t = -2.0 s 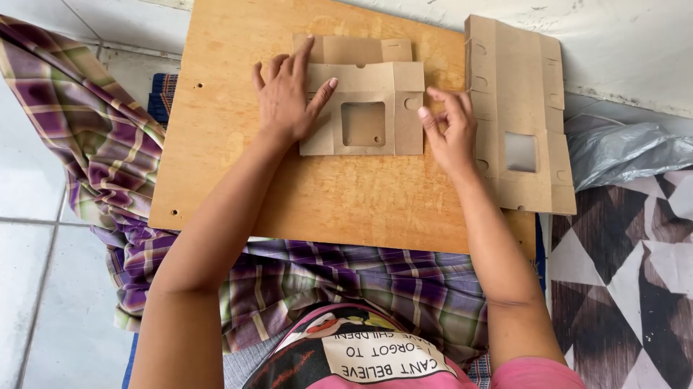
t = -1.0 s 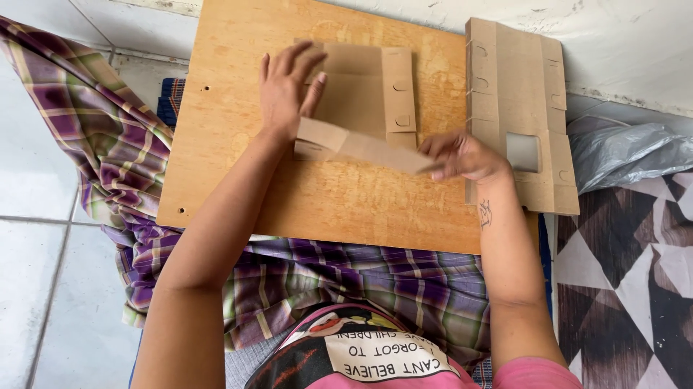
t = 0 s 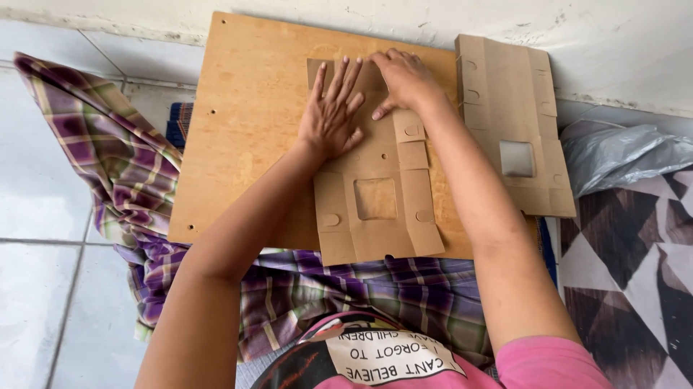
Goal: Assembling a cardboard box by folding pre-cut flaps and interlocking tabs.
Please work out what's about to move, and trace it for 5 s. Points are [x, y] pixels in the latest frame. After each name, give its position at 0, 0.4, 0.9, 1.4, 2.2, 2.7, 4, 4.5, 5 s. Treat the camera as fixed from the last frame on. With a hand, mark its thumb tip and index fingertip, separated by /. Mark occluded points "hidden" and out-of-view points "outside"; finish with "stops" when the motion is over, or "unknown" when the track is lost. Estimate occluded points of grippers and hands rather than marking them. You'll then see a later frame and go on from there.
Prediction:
brown die-cut cardboard box blank with window: [371, 160] [369, 160] [372, 161] [372, 162] [376, 164] [375, 165] [374, 158] [378, 154] [378, 140]
left hand: [364, 132]/[360, 97] [372, 105]/[367, 55] [361, 105]/[354, 90] [353, 114]/[346, 113] [369, 136]/[357, 121] [369, 136]/[349, 95] [355, 125]/[330, 64] [361, 140]/[328, 53] [352, 75]/[380, 76]
right hand: [376, 122]/[372, 61] [375, 119]/[384, 54] [376, 119]/[389, 84] [378, 110]/[387, 109] [370, 124]/[352, 93] [374, 124]/[363, 94] [390, 104]/[393, 88] [423, 89]/[415, 76] [433, 84]/[423, 72]

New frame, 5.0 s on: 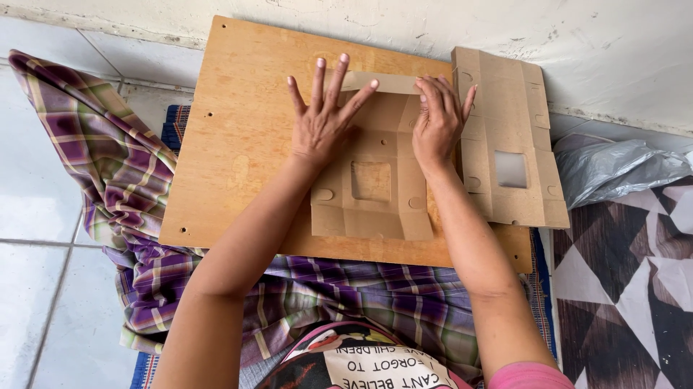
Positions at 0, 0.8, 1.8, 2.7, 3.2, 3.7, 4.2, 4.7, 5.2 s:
brown die-cut cardboard box blank with window: [372, 147] [367, 137] [364, 136] [363, 156] [359, 158] [351, 156] [367, 161] [389, 181] [389, 181]
left hand: [349, 82]/[376, 84] [349, 113]/[342, 83] [336, 81]/[317, 32] [316, 92]/[338, 83] [331, 80]/[331, 82] [327, 80]/[349, 78] [335, 87]/[338, 73] [367, 109]/[370, 98] [362, 105]/[363, 97]
right hand: [427, 93]/[418, 81] [419, 103]/[421, 95] [396, 109]/[419, 83] [402, 102]/[423, 61] [404, 101]/[389, 88] [409, 99]/[386, 86] [422, 101]/[406, 87] [391, 100]/[395, 92] [393, 101]/[395, 104]

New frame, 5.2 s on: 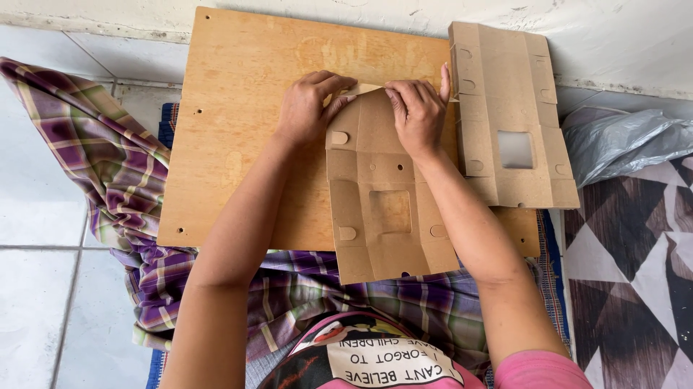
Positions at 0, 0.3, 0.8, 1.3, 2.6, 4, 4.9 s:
brown die-cut cardboard box blank with window: [386, 171] [387, 169] [384, 170] [371, 155] [367, 133] stops
left hand: [353, 93]/[354, 84] [353, 97]/[358, 64] [361, 103]/[362, 77] [314, 57]/[312, 40] [338, 84]/[342, 83] [364, 127]/[344, 86] [364, 120]/[339, 79]
right hand: [386, 87]/[388, 89] [396, 85]/[397, 85] [385, 88]/[385, 87] [390, 89]/[383, 78] [401, 79]/[391, 77] [372, 125]/[350, 86] [381, 106]/[382, 67]

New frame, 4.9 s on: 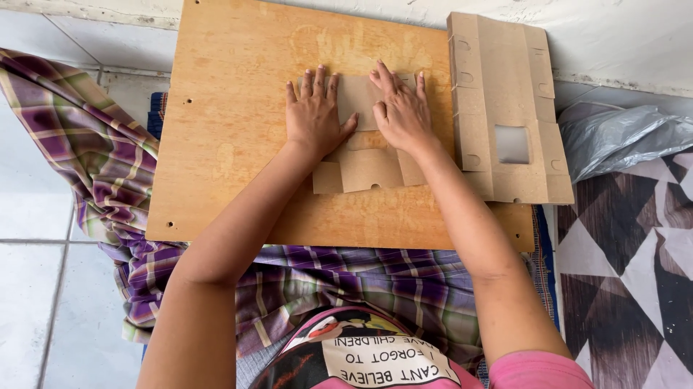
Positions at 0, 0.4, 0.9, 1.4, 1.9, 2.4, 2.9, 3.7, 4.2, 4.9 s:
brown die-cut cardboard box blank with window: [366, 132] [364, 132] [361, 117] [376, 89] [406, 74] [408, 77] [410, 80] [405, 86] stops
left hand: [361, 114]/[336, 71] [359, 113]/[313, 65] [344, 89]/[327, 46] [346, 118]/[355, 55] [344, 113]/[353, 95] [350, 147]/[354, 96] [326, 142]/[344, 104] [319, 108]/[333, 71] [328, 109]/[335, 109] [327, 111]/[337, 104]
right hand: [379, 99]/[380, 59] [385, 99]/[399, 63] [374, 112]/[398, 76] [438, 73]/[438, 60] [477, 83]/[493, 49] [455, 81]/[462, 44] [358, 153]/[362, 106] [364, 157]/[359, 112] [363, 155]/[359, 114] [351, 132]/[335, 109]

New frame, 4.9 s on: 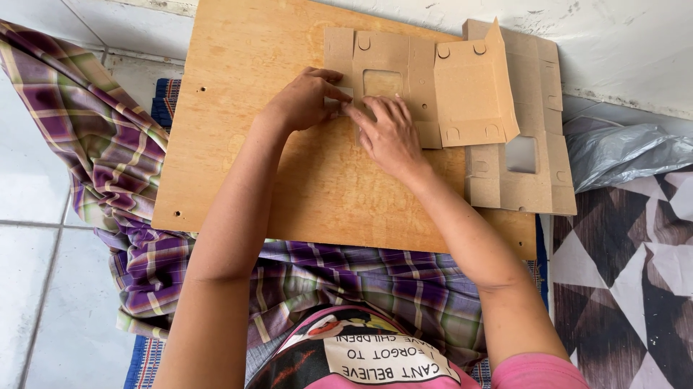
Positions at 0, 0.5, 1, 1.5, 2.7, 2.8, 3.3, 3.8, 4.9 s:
left hand: [340, 108]/[350, 101] [338, 110]/[348, 106] [343, 134]/[346, 103] [357, 164]/[347, 97] [353, 102]/[333, 101] [349, 99]/[333, 101] [337, 104]/[342, 76] [332, 96]/[343, 98] [361, 111]/[348, 91]
right hand: [362, 130]/[348, 106] [364, 128]/[351, 118] [360, 132]/[360, 117] [364, 156]/[359, 117] [399, 109]/[400, 99] [401, 107]/[402, 97] [396, 108]/[400, 92] [398, 108]/[390, 97] [380, 116]/[392, 102]

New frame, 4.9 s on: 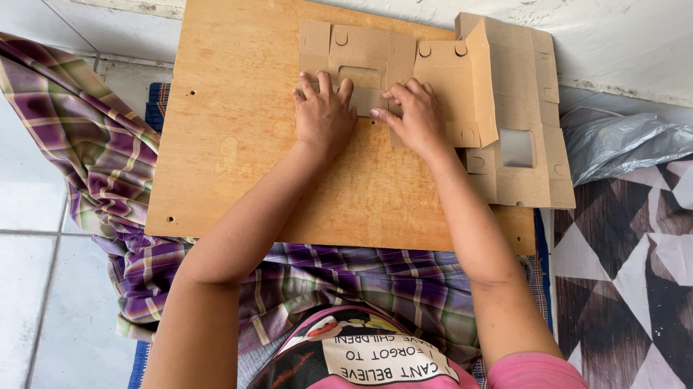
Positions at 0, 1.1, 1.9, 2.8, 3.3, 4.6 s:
brown die-cut cardboard box blank with window: [400, 80] [384, 80] [363, 76] stops
left hand: [354, 110]/[340, 89] [367, 135]/[360, 113] [355, 159]/[341, 110] [352, 118]/[338, 107] [353, 111]/[347, 89] [357, 109]/[354, 98]
right hand: [373, 113]/[385, 99] [372, 120]/[371, 115] [374, 158]/[371, 113] [382, 111]/[390, 116] [380, 110]/[379, 89] [374, 111]/[380, 102]

